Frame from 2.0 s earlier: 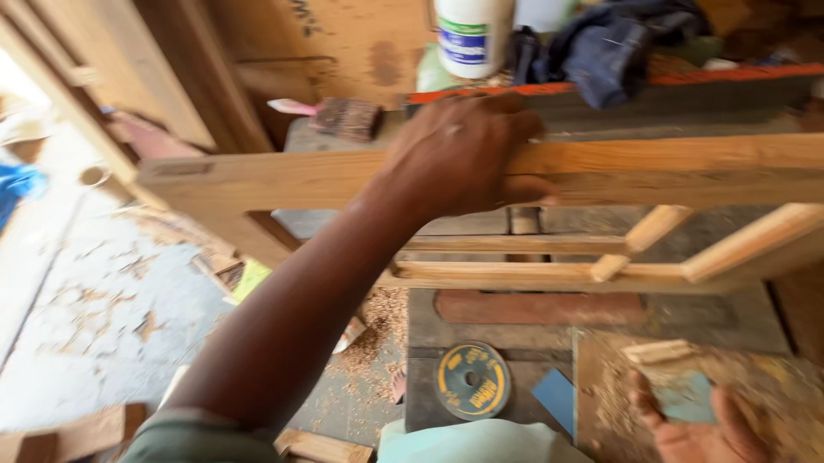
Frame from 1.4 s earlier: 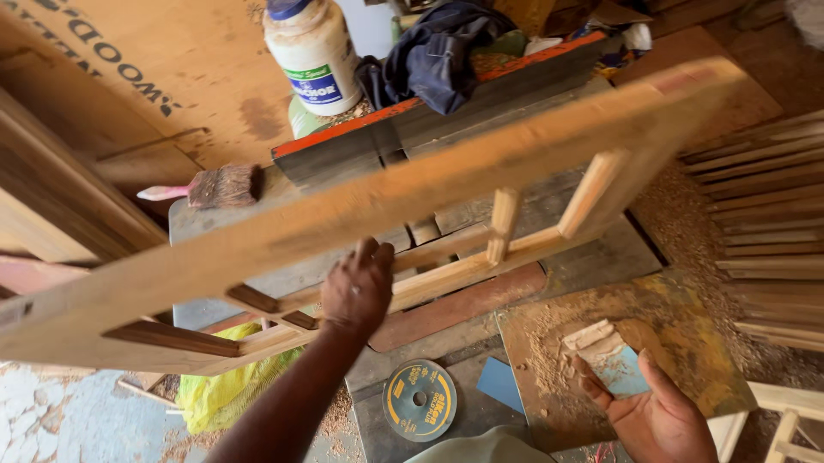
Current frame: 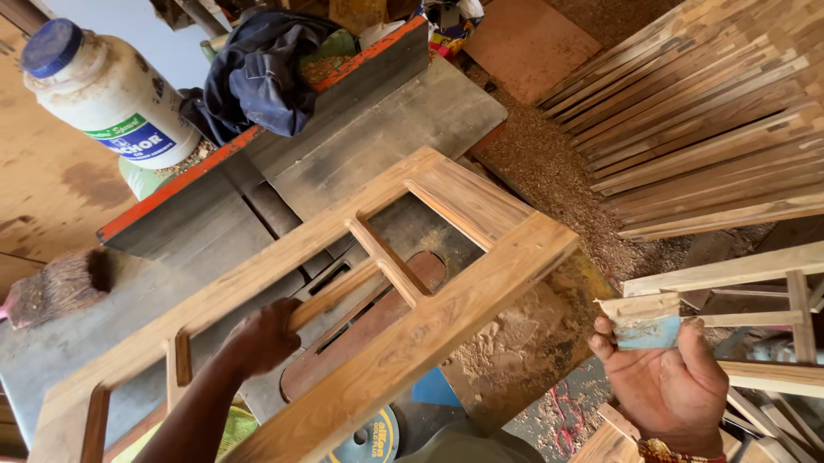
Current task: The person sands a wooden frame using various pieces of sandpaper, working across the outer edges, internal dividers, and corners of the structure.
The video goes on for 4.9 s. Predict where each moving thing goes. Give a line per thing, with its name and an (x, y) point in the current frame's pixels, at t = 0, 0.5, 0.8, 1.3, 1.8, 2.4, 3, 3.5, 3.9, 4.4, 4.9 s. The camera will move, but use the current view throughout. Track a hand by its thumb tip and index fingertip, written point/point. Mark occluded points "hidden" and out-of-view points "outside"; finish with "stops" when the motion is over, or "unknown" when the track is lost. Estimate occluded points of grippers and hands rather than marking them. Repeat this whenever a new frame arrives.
wooden window frame: (296, 315) (294, 306) (301, 301) (308, 286) (308, 286) (320, 292) (266, 330) (268, 336) (246, 351) stops
light blue putty scraper: (642, 322) (667, 344) (669, 348) (615, 310) (466, 337) outside (507, 391) (612, 332) (562, 382) stops
left hand: (294, 339)/(300, 309) (303, 317)/(304, 289) (311, 314)/(307, 276) (195, 358)/(181, 345) outside outside/(255, 441) outside outside outside outside outside
right hand: (700, 326)/(643, 299) (725, 345)/(664, 329) (726, 354)/(671, 323) (634, 310)/(614, 308) (488, 335)/(463, 318) outside/(377, 430) (522, 387)/(514, 370) (625, 329)/(649, 326) (454, 436)/(462, 404) outside/(395, 437) outside/(398, 437)

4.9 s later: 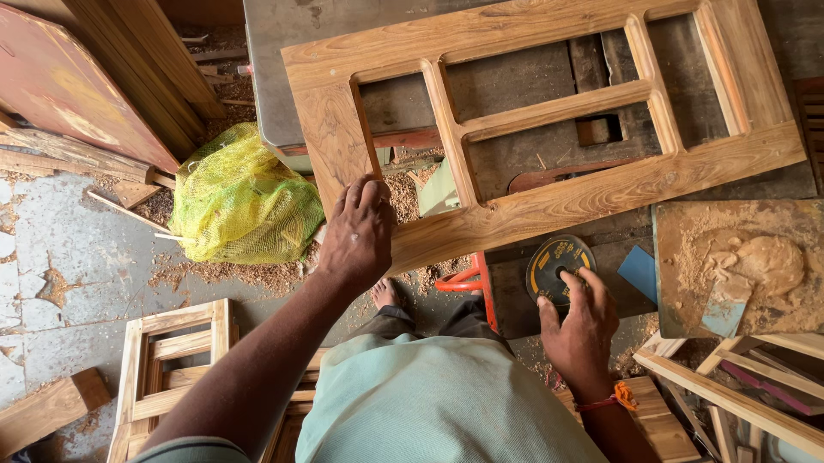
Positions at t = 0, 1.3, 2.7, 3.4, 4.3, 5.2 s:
wooden window frame: (547, 113) (547, 113) (547, 113) (535, 137) (533, 141) (519, 140)
black and yellow sanding disc: (560, 269) (560, 269) (538, 262) (474, 262) (446, 239) (439, 245)
left hand: (382, 220)/(386, 217) (397, 230)/(396, 227) (353, 233)/(344, 205) (348, 255)/(327, 236) (353, 258)/(352, 236) (343, 257)/(343, 237)
right hand: (542, 300)/(565, 274) (547, 304)/(565, 276) (562, 294)/(556, 250) (494, 278)/(461, 253) (432, 273)/(407, 254) (429, 276)/(399, 257)

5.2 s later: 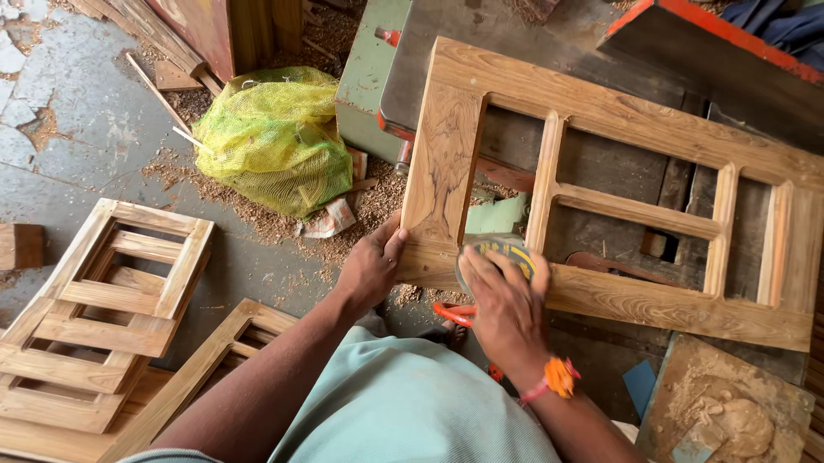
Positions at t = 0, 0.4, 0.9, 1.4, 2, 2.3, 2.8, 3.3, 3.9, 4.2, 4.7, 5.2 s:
wooden window frame: (624, 210) (624, 211) (628, 210) (627, 211) (633, 217) (630, 207) (628, 190) (651, 177) (649, 178) (641, 178) (648, 173) (648, 176)
black and yellow sanding disc: (497, 264) (498, 262) (497, 263) (499, 250) (529, 253) (553, 241) (487, 157) (470, 115) (482, 90) (563, 145) (548, 149) (579, 127)
left hand: (405, 229)/(406, 211) (405, 229)/(408, 209) (405, 230)/(408, 210) (406, 233)/(407, 211) (410, 237)/(405, 215) (395, 186)/(377, 168) (408, 55)/(367, 58) (407, 63)/(371, 65) stops
right hand: (480, 287)/(462, 256) (480, 282)/(463, 256) (479, 285)/(461, 252) (496, 284)/(469, 248) (526, 275)/(529, 243) (555, 259)/(539, 248) (482, 174)/(495, 135) (463, 157)/(486, 92) (471, 137)/(494, 72) (545, 171)/(571, 123) (539, 174)/(561, 125) (552, 156)/(588, 104)

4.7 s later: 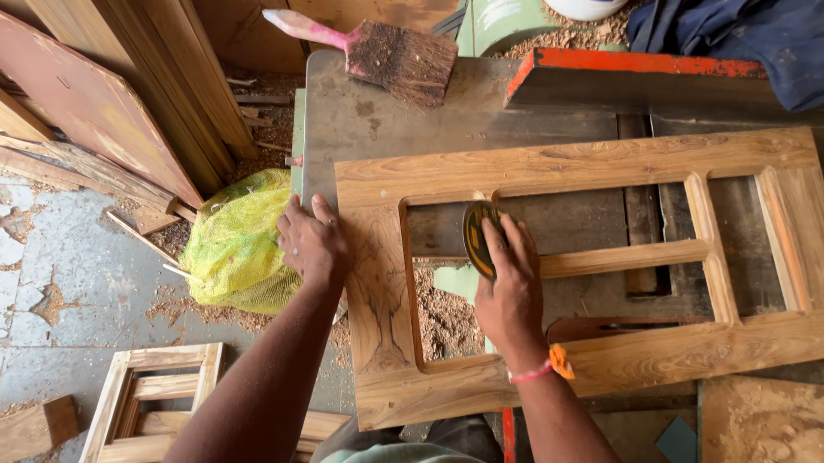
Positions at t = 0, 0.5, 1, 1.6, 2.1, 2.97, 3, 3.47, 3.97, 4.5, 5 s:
wooden window frame: (586, 261) (587, 264) (585, 266) (588, 261) (586, 271) (591, 273) (591, 272) (593, 271) (589, 274) (562, 263) (532, 261)
black and yellow sanding disc: (485, 239) (510, 206) (493, 236) (499, 231) (571, 302) (483, 411) (483, 410) (492, 420) (562, 396) (604, 364) (608, 381)
left hand: (316, 196)/(290, 198) (315, 198)/(289, 200) (316, 198)/(289, 199) (316, 199)/(289, 200) (314, 199)/(288, 199) (312, 197)/(285, 199) (312, 197)/(285, 199) (309, 197)/(282, 198) (306, 199)/(281, 200) (287, 198)/(265, 199) (278, 190)/(251, 195)
right hand: (485, 265)/(488, 218) (494, 241)/(508, 188) (499, 268)/(481, 223) (503, 266)/(480, 220) (581, 327)/(572, 284) (516, 457)/(476, 407) (516, 455)/(477, 404) (511, 458)/(479, 403) (578, 438)/(552, 378) (626, 403)/(597, 357) (648, 404)/(615, 367)

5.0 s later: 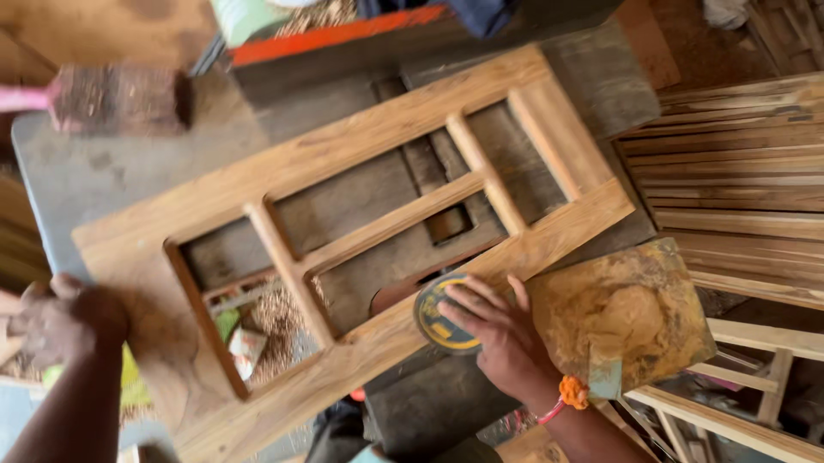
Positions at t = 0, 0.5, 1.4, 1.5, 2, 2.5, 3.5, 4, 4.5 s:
wooden window frame: (380, 231) (367, 214) stops
light blue putty scraper: (605, 367) (605, 367) (605, 367) (605, 367) (605, 367) (603, 362) (600, 354) (607, 322) (662, 188)
black and yellow sanding disc: (453, 313) (529, 260) (510, 250) (540, 226) (553, 244) (505, 321) (496, 329) stops
left hand: (61, 270)/(37, 286) (392, 312)/(359, 272) (434, 309)/(408, 268) (433, 308)/(409, 266) (432, 306)/(408, 266) (427, 303)/(404, 264) (427, 302)/(405, 267) (437, 293)/(419, 255) (420, 289)/(401, 260)
right hand: (491, 317)/(448, 298) (546, 281)/(535, 245) (542, 255)/(526, 226) (561, 245)/(557, 208) (578, 270)/(556, 239) (536, 334)/(507, 315) (580, 376)/(614, 370) (601, 338)/(608, 334) (671, 210)/(661, 186)

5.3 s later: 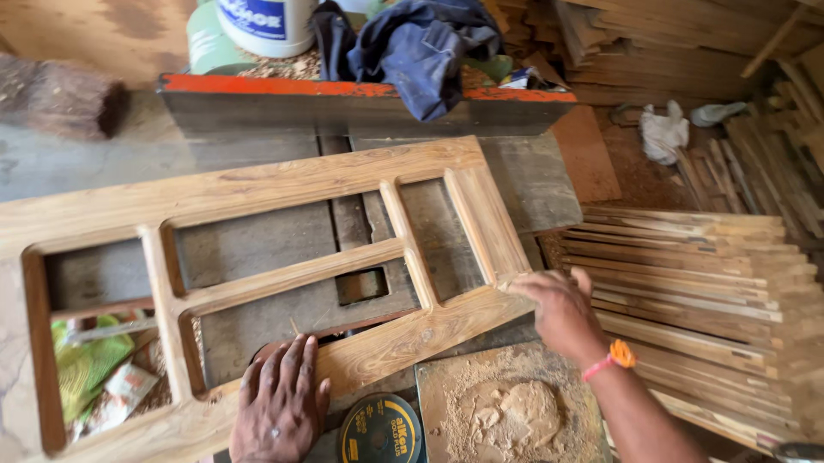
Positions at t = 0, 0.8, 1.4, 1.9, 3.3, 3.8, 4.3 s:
light blue putty scraper: (512, 284) (525, 269) (512, 281) (498, 279) (515, 305) (528, 319) (529, 312)
right hand: (541, 298)/(508, 289) (546, 289)/(523, 269) (533, 286)/(518, 278) (525, 274)/(502, 275) (529, 317)/(517, 297) (546, 327)/(533, 311) (550, 317)/(529, 307)

